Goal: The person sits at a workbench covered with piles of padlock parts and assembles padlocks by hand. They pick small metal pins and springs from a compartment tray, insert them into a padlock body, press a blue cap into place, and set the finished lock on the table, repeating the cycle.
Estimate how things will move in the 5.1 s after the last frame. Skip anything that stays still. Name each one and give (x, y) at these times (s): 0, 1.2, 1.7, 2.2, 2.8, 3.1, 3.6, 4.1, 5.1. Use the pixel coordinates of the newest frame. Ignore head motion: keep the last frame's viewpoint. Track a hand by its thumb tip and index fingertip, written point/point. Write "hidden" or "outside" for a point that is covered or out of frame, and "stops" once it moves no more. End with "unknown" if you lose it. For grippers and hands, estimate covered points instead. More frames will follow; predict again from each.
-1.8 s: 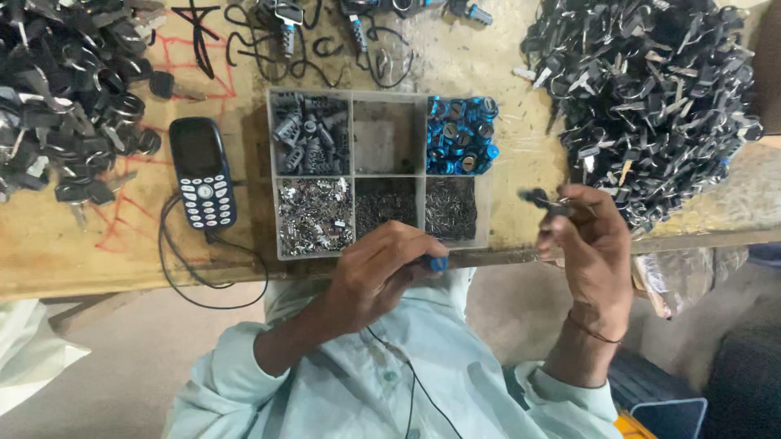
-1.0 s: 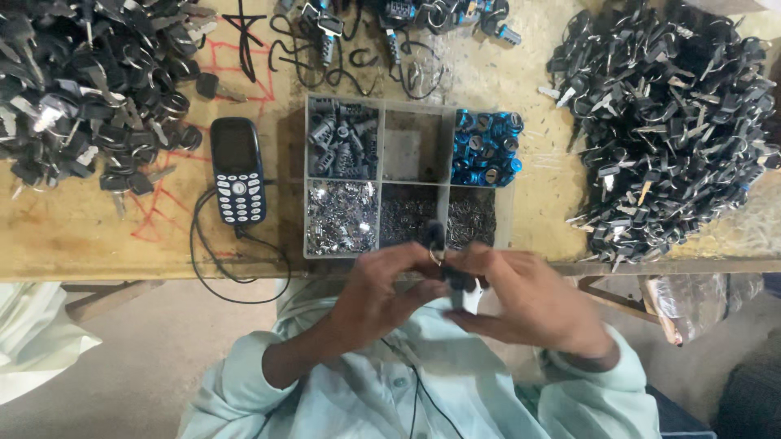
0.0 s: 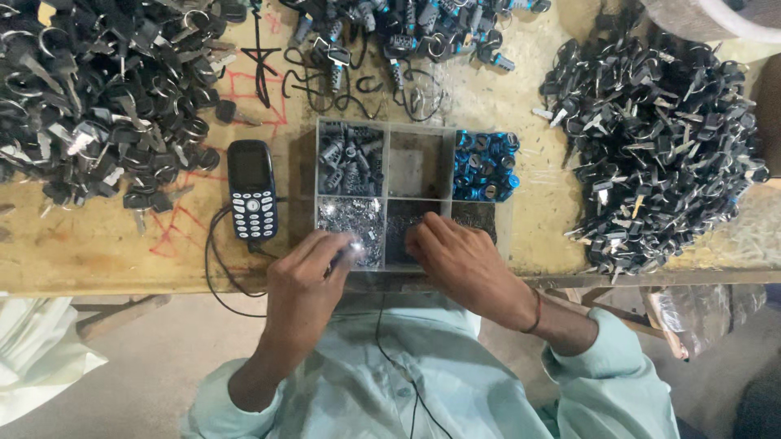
left hand: (359, 255)/(351, 242) (426, 269)/(425, 262) (404, 261)/(405, 255) (413, 267)/(413, 261) (422, 273)/(425, 268) (425, 272)/(429, 263) (425, 274)/(428, 265) (415, 283)/(419, 276) (410, 266)/(404, 264)
right hand: (420, 256)/(420, 245) (443, 267)/(449, 251) (484, 256)/(483, 244) (479, 243)/(484, 233) (440, 280)/(442, 273) (440, 276)/(448, 266) (443, 272)/(449, 264) (431, 282)/(434, 274) (436, 257)/(423, 241)

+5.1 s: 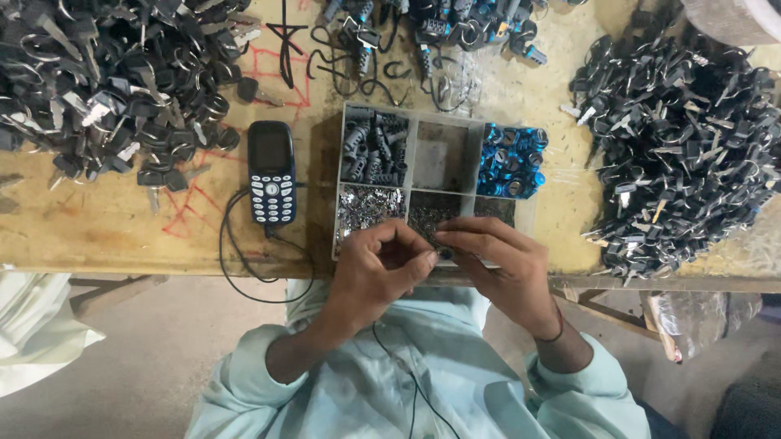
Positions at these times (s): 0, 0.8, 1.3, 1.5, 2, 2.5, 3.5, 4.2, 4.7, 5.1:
grey lock cylinder: (444, 252) (441, 260) (439, 265) (454, 261) (440, 266) (429, 264) hidden (551, 205) stops
blue metal cap: hidden hidden (535, 174) (469, 260) (457, 262) (443, 265) hidden (545, 195) stops
left hand: (431, 260)/(424, 258) (444, 254)/(444, 243) (441, 270)/(444, 256) (438, 285)/(454, 270) (435, 285)/(441, 268) (440, 272)/(456, 254) (438, 282)/(460, 261) (374, 240)/(366, 229) (382, 243)/(378, 231) (371, 241)/(371, 232)
right hand: (457, 252)/(447, 235) (464, 265)/(456, 236) (521, 165)/(526, 157) (498, 251)/(489, 246) (463, 268)/(475, 254) (569, 158)/(566, 142) (472, 281)/(458, 250) (459, 248)/(456, 233) (436, 243)/(440, 233) (455, 232)/(453, 230)

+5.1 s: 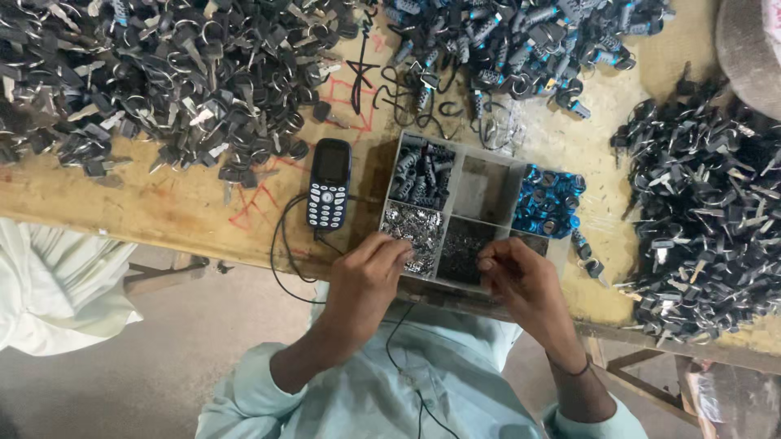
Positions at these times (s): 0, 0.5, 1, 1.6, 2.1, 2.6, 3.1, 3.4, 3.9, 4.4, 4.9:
left hand: (408, 256)/(410, 246) (459, 275)/(461, 264) (471, 275)/(472, 264) (468, 281)/(471, 274) (470, 289)/(472, 282) (479, 295)/(476, 289) (477, 285)/(482, 280) (472, 292)/(474, 284) (453, 305)/(455, 302) (447, 295)/(449, 293) (437, 275)/(440, 275)
right hand: (486, 261)/(485, 259) (487, 266)/(472, 268) (492, 274)/(480, 276) (486, 272)/(481, 254) (532, 273)/(535, 268) (535, 277)/(534, 268) (496, 293)/(501, 285) (488, 295)/(491, 287) (437, 157)/(435, 136) (434, 161)/(438, 144) (462, 222)/(464, 214)

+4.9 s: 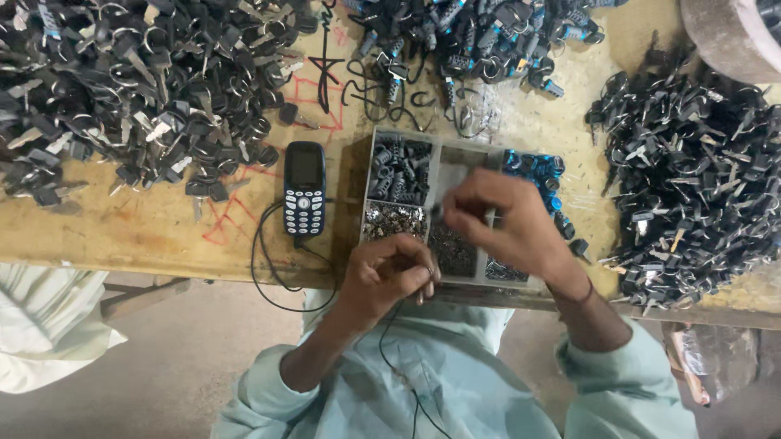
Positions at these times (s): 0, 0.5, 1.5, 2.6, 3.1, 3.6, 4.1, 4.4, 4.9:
grey lock cylinder: (566, 229) (566, 229) (566, 229) (566, 229) (573, 235) (487, 258) (440, 234) hidden hidden
blue metal cap: (560, 218) (560, 218) (560, 218) (560, 218) (585, 237) (491, 248) (451, 238) hidden hidden
black-headed keys on a ring: (578, 248) (578, 248) (578, 248) (578, 248) (602, 255) (508, 268) (472, 264) (529, 341) hidden
grey lock cylinder: (439, 213) (460, 271) (472, 296) (474, 298) (482, 285) (478, 283) hidden hidden hidden
blue metal cap: hidden hidden (527, 165) (485, 300) (492, 286) (484, 282) hidden hidden hidden
left hand: (424, 273)/(427, 273) (449, 281)/(441, 282) (464, 299)/(468, 289) (472, 306)/(485, 283) (476, 288)/(494, 269) (452, 289)/(477, 268) (468, 289)/(470, 264) (444, 297)/(419, 304) (397, 256)/(390, 253)
right hand: (444, 217)/(445, 208) (473, 272)/(465, 253) (526, 173)/(538, 162) (491, 311)/(485, 272) (586, 264)/(603, 261) (495, 276)/(527, 278) (461, 310)/(485, 259) (507, 348)/(485, 278) (465, 269)/(463, 254)

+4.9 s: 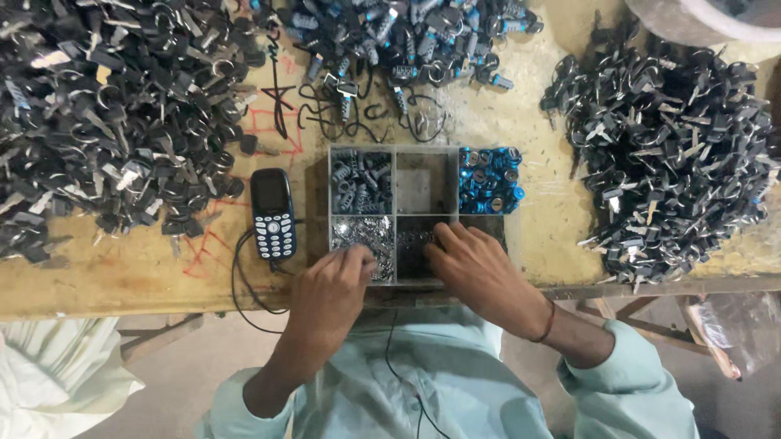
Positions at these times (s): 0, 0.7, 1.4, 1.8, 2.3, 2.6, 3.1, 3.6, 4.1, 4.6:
left hand: (372, 266)/(364, 264) (387, 268)/(388, 256) (423, 269)/(425, 255) (422, 270)/(425, 255) (420, 271)/(417, 253) (426, 278)/(430, 271) (422, 275)/(422, 270) (428, 284)/(425, 278) (438, 280)/(441, 276) (435, 287)/(436, 278)
right hand: (439, 269)/(436, 255) (430, 264)/(429, 250) (442, 260)/(438, 252) (436, 264)/(433, 257) (439, 272)/(445, 255) (440, 282)/(453, 265) (490, 260)/(500, 252) (501, 249)/(506, 242) (455, 287)/(459, 275) (452, 288)/(453, 281)

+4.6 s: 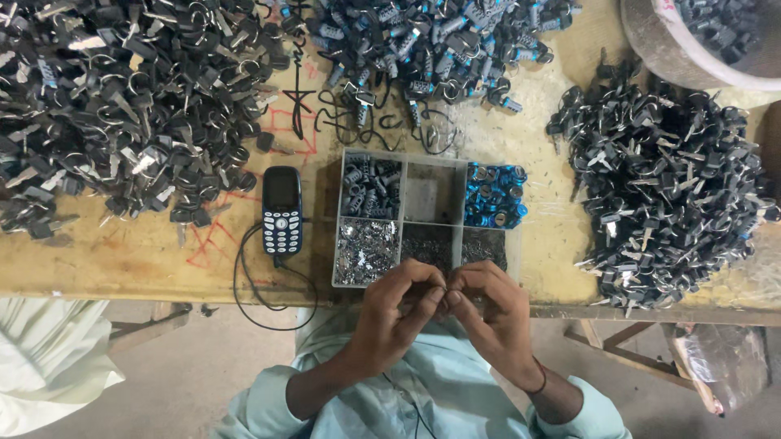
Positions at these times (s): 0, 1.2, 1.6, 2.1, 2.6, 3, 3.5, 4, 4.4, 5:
grey lock cylinder: hidden (402, 252) (429, 285) (426, 281) (444, 296) (445, 289) (459, 282) (444, 276) (432, 270) (430, 269)
blue metal cap: hidden hidden hidden hidden hidden (509, 213) (469, 286) (454, 279) (441, 272) (438, 271)
left hand: (437, 293)/(437, 285) (386, 280)/(390, 280) (416, 291)/(411, 293) (421, 282)/(416, 277) (433, 301)/(437, 292) (442, 294)/(442, 286) (429, 308)/(457, 290) (454, 315)/(466, 297) (441, 273)/(444, 263) (437, 275)/(439, 261)
right hand: (452, 296)/(453, 289) (413, 258)/(405, 235) (439, 288)/(425, 267) (453, 291)/(432, 270) (500, 205)/(507, 200) (515, 211)/(514, 207) (484, 293)/(472, 279) (465, 312)/(459, 286) outside outside

